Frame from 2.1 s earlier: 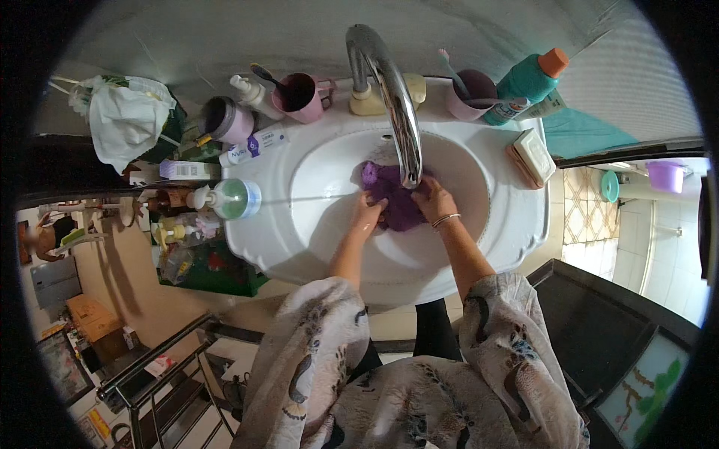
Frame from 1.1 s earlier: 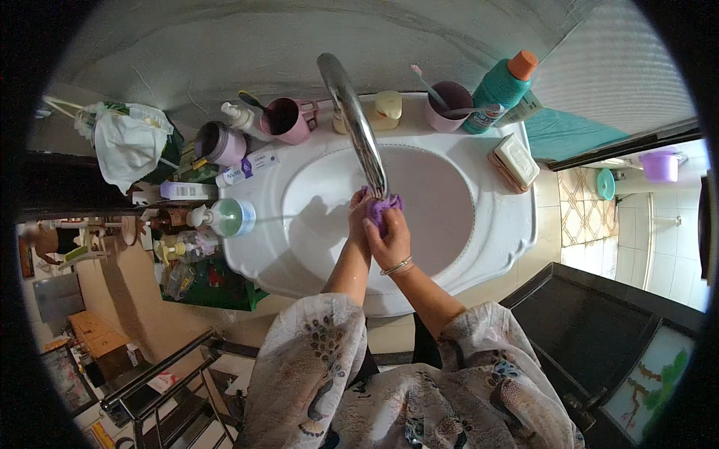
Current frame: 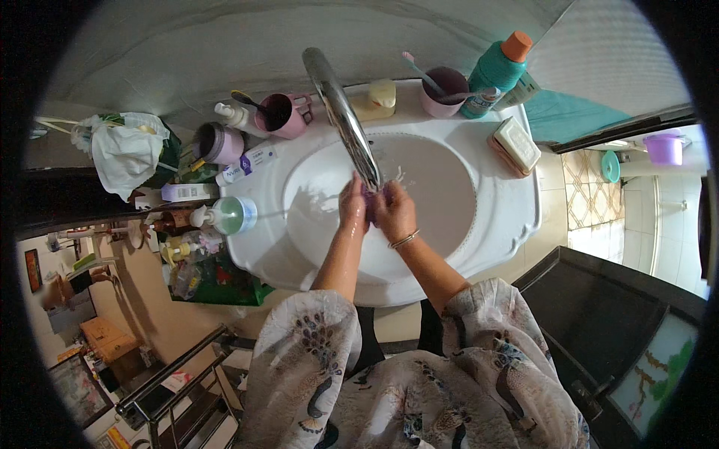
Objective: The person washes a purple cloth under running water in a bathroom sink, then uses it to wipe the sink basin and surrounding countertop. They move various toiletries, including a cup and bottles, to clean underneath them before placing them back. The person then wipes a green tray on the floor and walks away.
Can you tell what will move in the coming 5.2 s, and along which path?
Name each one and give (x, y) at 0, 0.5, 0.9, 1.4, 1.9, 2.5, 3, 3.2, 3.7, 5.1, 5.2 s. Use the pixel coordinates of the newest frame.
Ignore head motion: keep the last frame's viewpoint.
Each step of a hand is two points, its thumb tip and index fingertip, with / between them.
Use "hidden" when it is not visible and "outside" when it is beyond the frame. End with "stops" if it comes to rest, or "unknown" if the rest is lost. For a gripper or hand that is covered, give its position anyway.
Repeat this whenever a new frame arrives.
purple cloth: (371, 202) (377, 187) (392, 200) (383, 202) (375, 204) (382, 218) (388, 231) (371, 216) (391, 218) (367, 211) (370, 212)
left hand: (354, 175)/(366, 179) (343, 186)/(340, 185) (377, 180)/(379, 176) (344, 177)/(371, 179) (354, 188)/(353, 181) (366, 191)/(379, 198) (384, 207)/(398, 209) (352, 191)/(369, 189) (371, 195)/(385, 195) (358, 191)/(364, 190) (368, 192)/(375, 194)
right hand: (377, 193)/(382, 193) (408, 175)/(412, 183) (403, 193)/(403, 185) (399, 190)/(398, 190) (404, 196)/(404, 202) (368, 200)/(371, 205) (389, 166)/(390, 168) (393, 193)/(387, 203) (394, 176)/(400, 173) (365, 227)/(369, 222) (359, 241)/(365, 230)

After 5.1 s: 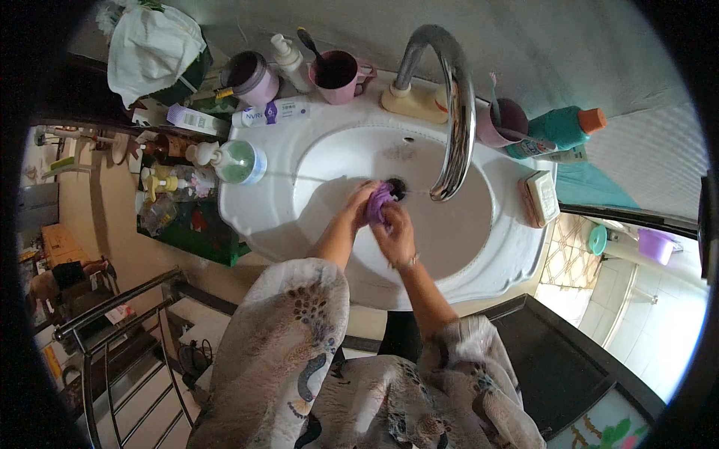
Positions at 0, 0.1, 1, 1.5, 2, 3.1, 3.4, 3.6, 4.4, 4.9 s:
purple cloth: (380, 204) (384, 207) (387, 206) (402, 197) (394, 210) (394, 188) (382, 194) (389, 191) (394, 212) (378, 186)
left hand: (376, 180)/(381, 182) (386, 185)/(391, 190) (376, 211)/(375, 201) (346, 177)/(347, 152) (356, 225)/(362, 215) (382, 175)/(390, 187) (357, 174)/(350, 171) (380, 182)/(386, 192) (391, 186)/(398, 193) (364, 185)/(363, 182)
right hand: (375, 220)/(380, 216) (368, 233)/(378, 224) (408, 217)/(417, 217) (466, 201)/(477, 182) (437, 221)/(440, 208) (389, 192)/(391, 194) (426, 193)/(431, 182) (394, 203)/(396, 194) (405, 186)/(408, 191) (408, 193)/(422, 182)

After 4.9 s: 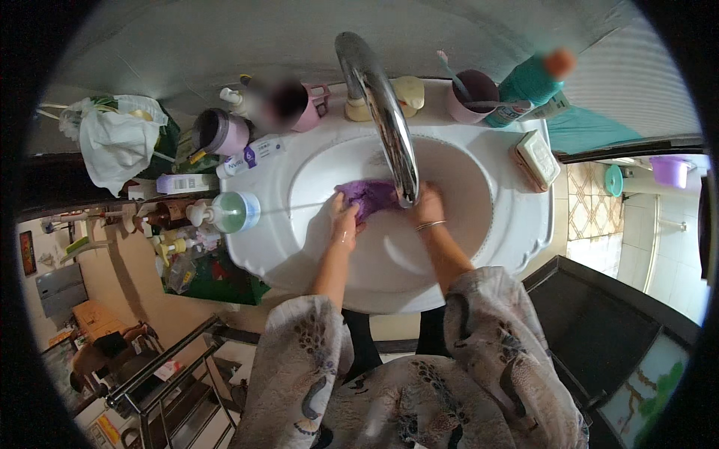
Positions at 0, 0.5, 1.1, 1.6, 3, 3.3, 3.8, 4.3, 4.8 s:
purple cloth: (371, 196) (367, 196) (387, 196) (387, 229) (380, 217) (378, 202) (384, 143) (393, 210) (393, 224)
left hand: (357, 200)/(357, 197) (364, 191)/(382, 191) (376, 197)/(389, 198) (374, 198)/(388, 201) (368, 217)/(373, 197) (354, 213)/(356, 185) (351, 173)/(341, 156) (373, 213)/(371, 196) (374, 236)/(378, 217)
right hand: (401, 194)/(412, 179) (374, 217)/(381, 213) (366, 217)/(370, 215) (388, 195)/(394, 196) (430, 176)/(414, 150) (396, 204)/(396, 186) (425, 120)/(428, 112) (420, 220)/(418, 195) (408, 241)/(409, 222)

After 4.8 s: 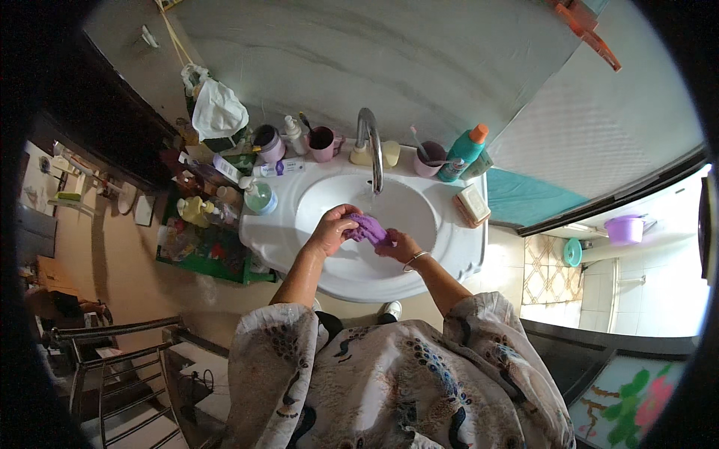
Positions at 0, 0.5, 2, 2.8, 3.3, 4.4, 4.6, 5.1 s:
purple cloth: (367, 229) (378, 221) (379, 222) (367, 244) (382, 226) (366, 228) (367, 244) (374, 234)
left hand: (355, 224)/(360, 214) (361, 221)/(366, 208) (374, 221)/(375, 212) (376, 247)/(381, 249) (375, 228)/(372, 219) (367, 231)/(367, 231) (372, 234)/(377, 243) (369, 243)/(367, 232)
right hand: (375, 249)/(378, 238) (391, 221)/(393, 211) (386, 225)/(383, 220) (387, 232)/(378, 215) (383, 243)/(391, 241) (387, 236)/(391, 197) (389, 240)/(378, 216) (387, 239)/(388, 232)

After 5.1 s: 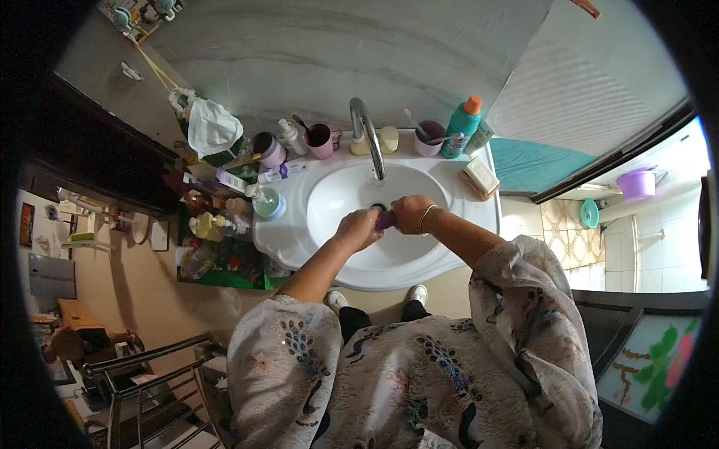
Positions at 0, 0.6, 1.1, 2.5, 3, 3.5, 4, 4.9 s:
purple cloth: (385, 220) (394, 224) (381, 234) (389, 219) (374, 220) (383, 245) (399, 213) (397, 222)
left hand: (381, 231)/(378, 220) (384, 231)/(389, 216) (381, 223)/(388, 237) (395, 229)/(390, 219) (376, 218)/(385, 225) (380, 251)/(396, 254) (393, 221)/(390, 213) (391, 228)/(390, 217)
right hand: (399, 224)/(399, 216) (393, 237)/(401, 234) (404, 234)/(387, 223) (398, 225)/(391, 206) (397, 224)/(379, 208) (389, 234)/(392, 228) (411, 218)/(413, 214) (402, 242)/(409, 240)

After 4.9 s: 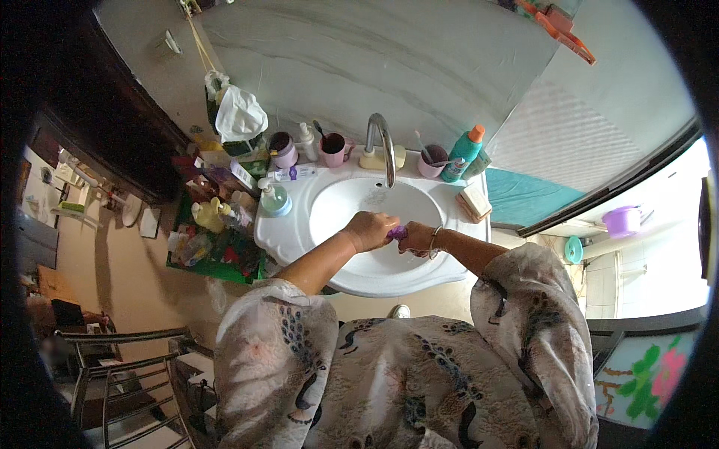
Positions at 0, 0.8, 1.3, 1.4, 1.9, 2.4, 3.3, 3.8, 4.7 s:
purple cloth: (397, 232) (360, 246) (400, 245) (397, 245) (396, 232) (406, 258) (425, 240) (429, 238) (440, 245)
left hand: (391, 236)/(391, 226) (351, 251)/(350, 240) (389, 251)/(388, 249) (372, 248)/(373, 252) (362, 218)/(364, 218) (386, 240)/(393, 245) (391, 227)/(393, 217) (371, 215)/(364, 190) (390, 213)/(395, 217)
right hand: (399, 251)/(405, 250) (403, 260)/(401, 254) (416, 238)/(411, 240) (421, 235)/(414, 237) (440, 219)/(438, 215) (436, 235)/(423, 229) (490, 239)/(483, 238) (500, 231)/(498, 222) (495, 247)/(494, 245)

